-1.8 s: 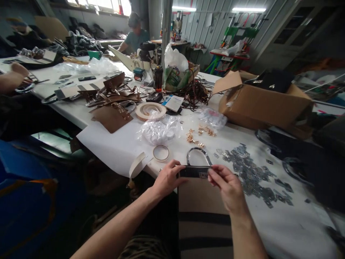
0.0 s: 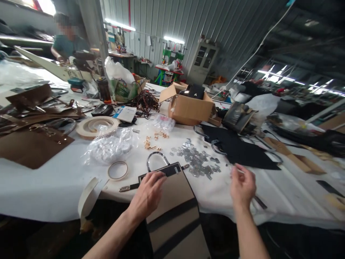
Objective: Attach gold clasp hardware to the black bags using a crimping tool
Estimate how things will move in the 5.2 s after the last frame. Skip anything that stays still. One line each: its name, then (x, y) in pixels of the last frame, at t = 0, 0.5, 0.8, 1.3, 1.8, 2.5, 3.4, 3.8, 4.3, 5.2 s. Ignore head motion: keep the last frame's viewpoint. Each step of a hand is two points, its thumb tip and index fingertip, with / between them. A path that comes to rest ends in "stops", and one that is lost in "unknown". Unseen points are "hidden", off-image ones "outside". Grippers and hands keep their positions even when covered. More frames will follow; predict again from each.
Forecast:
dark metal crimping tool: (259, 201) (228, 180) (212, 169) (194, 169) (186, 160) hidden (196, 170) (181, 177) (176, 178) (177, 176)
left hand: (160, 189)/(169, 178) (179, 186)/(178, 176) (179, 185)/(179, 175) (179, 184)/(178, 175) (179, 184)/(173, 167) (179, 185)/(173, 168) (168, 185)/(166, 170) (164, 181)/(165, 174) stops

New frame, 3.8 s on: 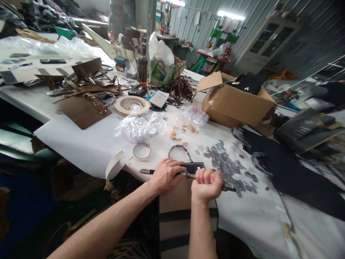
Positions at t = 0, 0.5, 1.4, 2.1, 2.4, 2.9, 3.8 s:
dark metal crimping tool: (210, 182) (204, 181) (205, 179) (203, 177) (200, 171) (197, 158) (195, 163)
right hand: (217, 170)/(211, 184) (207, 168)/(202, 181) (211, 168)/(206, 182) (207, 165)/(203, 178) (202, 157)/(198, 169) (194, 142)/(197, 155) (194, 149)/(195, 163)

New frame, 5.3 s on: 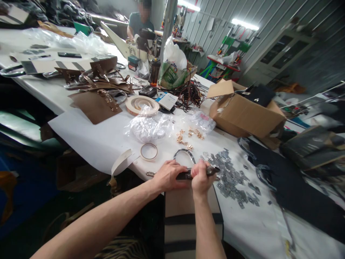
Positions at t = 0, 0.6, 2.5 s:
dark metal crimping tool: (202, 173) (198, 171) (180, 181)
left hand: (188, 187)/(189, 174) (189, 186)/(189, 176) (173, 183)/(177, 179)
right hand: (203, 159)/(201, 173) (193, 158)/(194, 171) (177, 166)/(175, 179)

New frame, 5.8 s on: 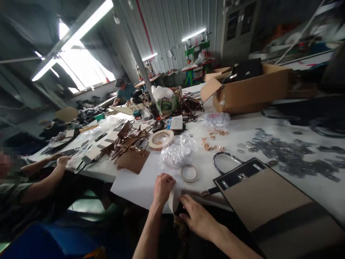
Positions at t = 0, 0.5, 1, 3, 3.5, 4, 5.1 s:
long strip of cream tape: (174, 197) (167, 202) (194, 215) (163, 217) (179, 235) (208, 239) (247, 197)
small piece of cream tape: hidden hidden hidden (275, 168) (258, 166) (255, 168) (260, 168)
left hand: (173, 180)/(174, 181) (155, 193)/(157, 194) (198, 215)/(184, 180) (161, 208)/(160, 208) (171, 213)/(170, 214) (206, 229)/(206, 228) (246, 202)/(226, 171)
right hand: (184, 216)/(175, 201) (187, 208)/(181, 197) (200, 214)/(190, 191) (277, 164)/(277, 164) (260, 164)/(260, 165) (255, 165)/(256, 166) (276, 163)/(270, 158)

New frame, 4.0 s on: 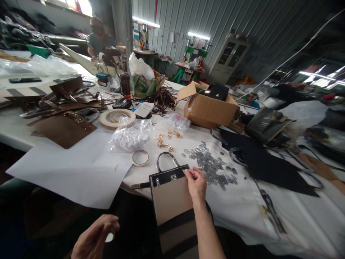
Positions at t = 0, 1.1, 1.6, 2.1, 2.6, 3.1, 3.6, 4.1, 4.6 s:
long strip of cream tape: (109, 235) (164, 197) (160, 213) (163, 223) (153, 241) (152, 237) (148, 209) (147, 206) (145, 213)
left hand: (112, 225)/(116, 222) (161, 202)/(160, 171) (161, 209)/(170, 183) (165, 228)/(167, 234) (156, 244)/(159, 248) (151, 238)/(160, 236) (146, 211)/(149, 189) (142, 210)/(150, 181) (148, 217)/(156, 202)
right hand: (187, 170)/(187, 171) (198, 173)/(197, 168) (166, 206)/(160, 189) (170, 220)/(164, 227) (177, 178)/(178, 180) (172, 176)/(172, 176) (173, 173)/(168, 171) (175, 180)/(174, 171) (152, 212)/(150, 214)

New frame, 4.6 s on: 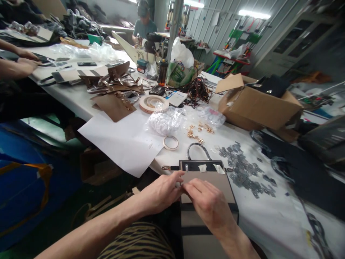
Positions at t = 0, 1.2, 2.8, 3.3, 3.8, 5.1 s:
long strip of cream tape: (180, 186) (138, 168) hidden (135, 163) (138, 157) (139, 151)
left hand: (185, 189)/(190, 181) (145, 151)/(146, 150) unknown
right hand: (187, 188)/(183, 188) (188, 165)/(188, 166) unknown

